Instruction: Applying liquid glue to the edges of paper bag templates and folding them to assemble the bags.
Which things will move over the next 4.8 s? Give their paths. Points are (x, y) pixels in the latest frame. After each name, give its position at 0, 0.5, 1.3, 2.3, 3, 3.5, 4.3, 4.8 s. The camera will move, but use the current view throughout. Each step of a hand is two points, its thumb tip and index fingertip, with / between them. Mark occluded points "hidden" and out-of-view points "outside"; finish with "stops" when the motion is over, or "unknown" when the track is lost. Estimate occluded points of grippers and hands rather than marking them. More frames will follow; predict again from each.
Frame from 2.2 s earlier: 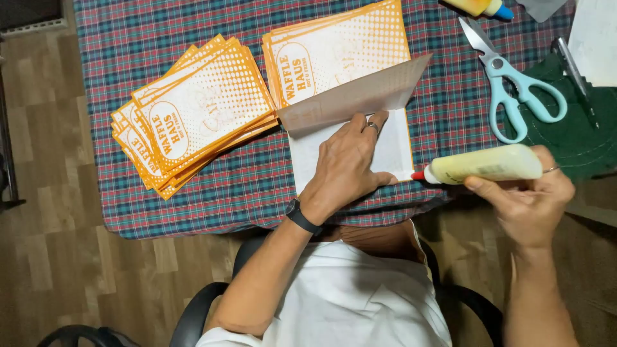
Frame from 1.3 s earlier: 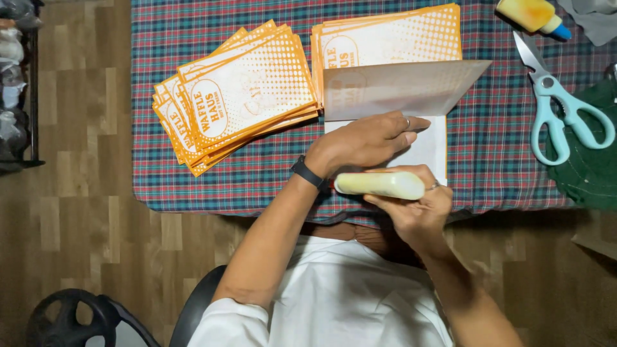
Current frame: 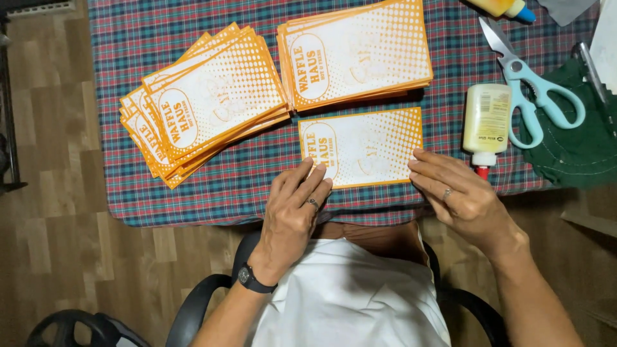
glue bottle with red nozzle: (486, 123) (486, 123) (486, 123) (486, 123) (486, 123) (486, 123) (482, 130) (509, 112)
orange-and-white Waffle Haus paper bag: (362, 147) (361, 147) (359, 151) (303, 167) (215, 96) stops
orange-and-white Waffle Haus paper bag: (358, 55) (358, 55) (358, 55) (362, 81) (362, 150) (375, 147) (363, 133) (364, 129)
left hand: (322, 192)/(329, 180) (321, 194)/(329, 183) (373, 138)/(375, 110) (267, 179)/(284, 147) (343, 165)/(339, 142) (339, 145)/(339, 130) (408, 169)/(391, 122) (411, 191)/(392, 114)
right hand: (422, 188)/(411, 176) (415, 183)/(409, 174) (417, 179)/(403, 119) (411, 106)/(387, 92) (455, 160)/(436, 145) (446, 183)/(430, 174) (472, 138)/(520, 95) (489, 124)/(544, 98)

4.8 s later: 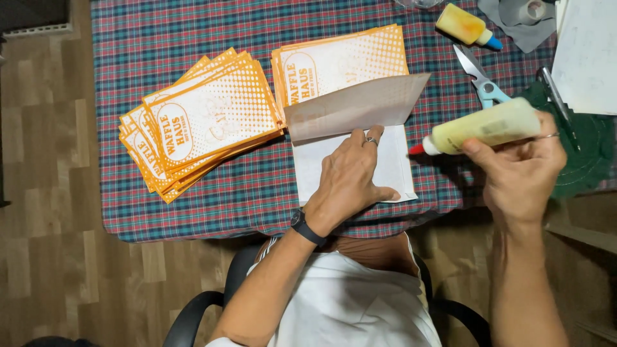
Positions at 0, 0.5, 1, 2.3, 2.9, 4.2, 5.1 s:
glue bottle with red nozzle: (479, 128) (462, 123) (468, 165) (346, 200) (475, 149) (469, 147) (469, 147)
orange-and-white Waffle Haus paper bag: (353, 145) (353, 144) (352, 144) (351, 141) (345, 155) (353, 162) (353, 163)
left hand: (398, 202)/(379, 131) (399, 207)/(380, 131) (397, 216)/(377, 130) (370, 155)/(378, 134) (405, 204)/(392, 200) (339, 202)/(346, 194) (326, 208)/(328, 196)
right hand: (466, 140)/(512, 116) (446, 130)/(487, 118) (457, 173)/(496, 163) (327, 209)/(356, 187) (476, 143)/(501, 121) (406, 199)/(400, 189) (405, 188)/(396, 147)

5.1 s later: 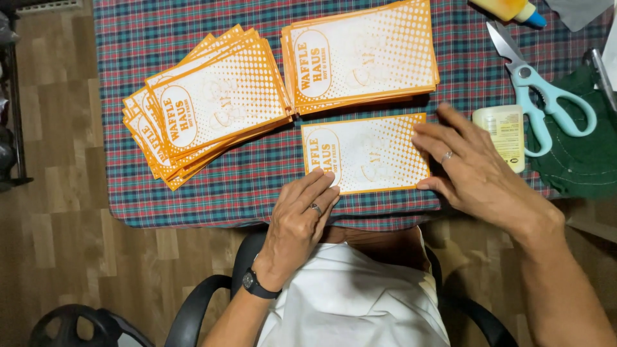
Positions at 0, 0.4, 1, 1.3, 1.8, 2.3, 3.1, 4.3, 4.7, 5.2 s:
glue bottle with red nozzle: (501, 138) (501, 138) (501, 138) (501, 138) (501, 138) (501, 138) (501, 138) (503, 146) (494, 110) (496, 175)
orange-and-white Waffle Haus paper bag: (365, 154) (365, 155) (363, 157) (365, 160) (207, 120) (217, 99) stops
orange-and-white Waffle Haus paper bag: (362, 53) (362, 53) (362, 53) (362, 53) (374, 127) (363, 157) (369, 153) (365, 141) (366, 135) (362, 134)
left hand: (334, 201)/(337, 189) (395, 168)/(393, 144) (287, 162)/(303, 125) (400, 211)/(366, 139) (184, 173)/(192, 112) (349, 189)/(338, 152) (418, 199)/(412, 189) (412, 200)/(395, 129) (414, 202)/(398, 118) (413, 211)/(397, 118)
right hand: (421, 182)/(413, 138) (422, 188)/(416, 119) (420, 189)/(414, 124) (413, 116)/(412, 94) (429, 147)/(399, 135) (435, 175)/(421, 151) (451, 175)/(411, 148) (493, 151)/(541, 129) (484, 114)/(530, 102) (492, 184)/(528, 158)

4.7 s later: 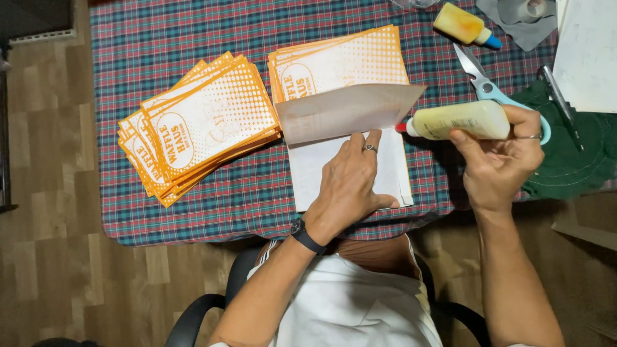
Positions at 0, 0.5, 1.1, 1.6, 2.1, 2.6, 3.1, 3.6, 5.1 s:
glue bottle with red nozzle: (458, 121) (466, 180) (482, 182) (470, 184) (459, 189) (451, 189) (386, 199) (380, 187) (463, 141)
orange-and-white Waffle Haus paper bag: (349, 148) (346, 147) (346, 148) (346, 148) (345, 150) (344, 149) (345, 145) (345, 142) (352, 168)
left hand: (397, 209)/(377, 132) (398, 219)/(377, 132) (393, 196)/(376, 136) (379, 195)/(376, 141) (381, 195)/(375, 144) (374, 196)/(374, 142) (367, 166)/(373, 149) (368, 164)/(378, 149) (352, 208)/(356, 199)
right hand: (453, 126)/(491, 115) (467, 190)/(496, 164) (486, 191)/(525, 172) (472, 190)/(511, 172) (465, 197)/(504, 177) (456, 196)/(490, 177) (385, 208)/(413, 186) (392, 197)/(421, 171) (409, 196)/(402, 196)

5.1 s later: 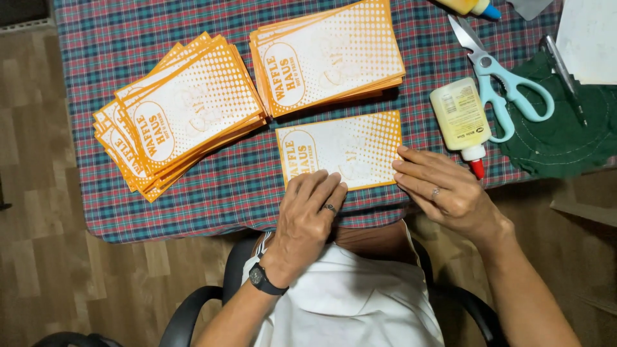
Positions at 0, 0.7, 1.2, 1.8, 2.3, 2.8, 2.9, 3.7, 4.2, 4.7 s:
orange-and-white Waffle Haus paper bag: (340, 152) (340, 153) (340, 154) (341, 154) (343, 155) (341, 156) (341, 156) (267, 181) (188, 102) (188, 102)
orange-and-white Waffle Haus paper bag: (332, 56) (332, 56) (332, 56) (332, 56) (332, 56) (332, 56) (332, 56) (351, 89) (334, 154) (343, 151)
left hand: (343, 194)/(347, 186) (311, 198)/(318, 186) (317, 202)/(315, 192) (332, 193)/(313, 197) (355, 145)/(356, 127) (324, 156)/(282, 126) (343, 174)/(282, 126) (243, 197)/(267, 159) (323, 175)/(319, 147) (318, 146)/(320, 145)
right hand: (402, 180)/(395, 181) (400, 187)/(393, 180) (396, 179)/(390, 172) (400, 175)/(384, 122) (399, 181)/(385, 125) (396, 185)/(384, 119) (396, 185)/(386, 118) (405, 112)/(378, 98) (399, 174)/(381, 150) (429, 170)/(393, 157)

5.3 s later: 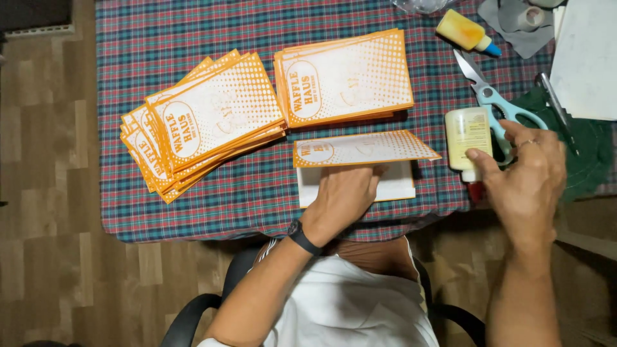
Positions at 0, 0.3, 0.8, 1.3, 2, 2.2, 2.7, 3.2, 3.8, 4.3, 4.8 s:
glue bottle with red nozzle: (469, 142) (473, 143) (468, 148) (467, 132) (483, 184) (470, 187) (364, 202) (469, 156) (464, 148) stops
orange-and-white Waffle Haus paper bag: (357, 164) (353, 145) (354, 145) (353, 145) (352, 146) (352, 146) (352, 147) (349, 156) (363, 165) (354, 167) (353, 165)
left hand: (375, 174)/(372, 170) (397, 189)/(383, 136) (401, 211)/(383, 139) (399, 222)/(383, 138) (394, 199)/(382, 135) (382, 202)/(383, 136) (377, 155)/(384, 142) (400, 213)/(384, 214) (346, 211)/(345, 191) (329, 209)/(335, 200) (327, 206)/(332, 198)
right hand: (472, 152)/(507, 121) (471, 155)/(484, 134) (460, 160)/(481, 138) (458, 140)/(484, 127) (476, 194)/(500, 175) (466, 196)/(487, 186) (358, 210)/(376, 193) (471, 166)/(483, 146) (435, 177)/(440, 169) (408, 205)/(402, 193) (405, 202)/(402, 193)

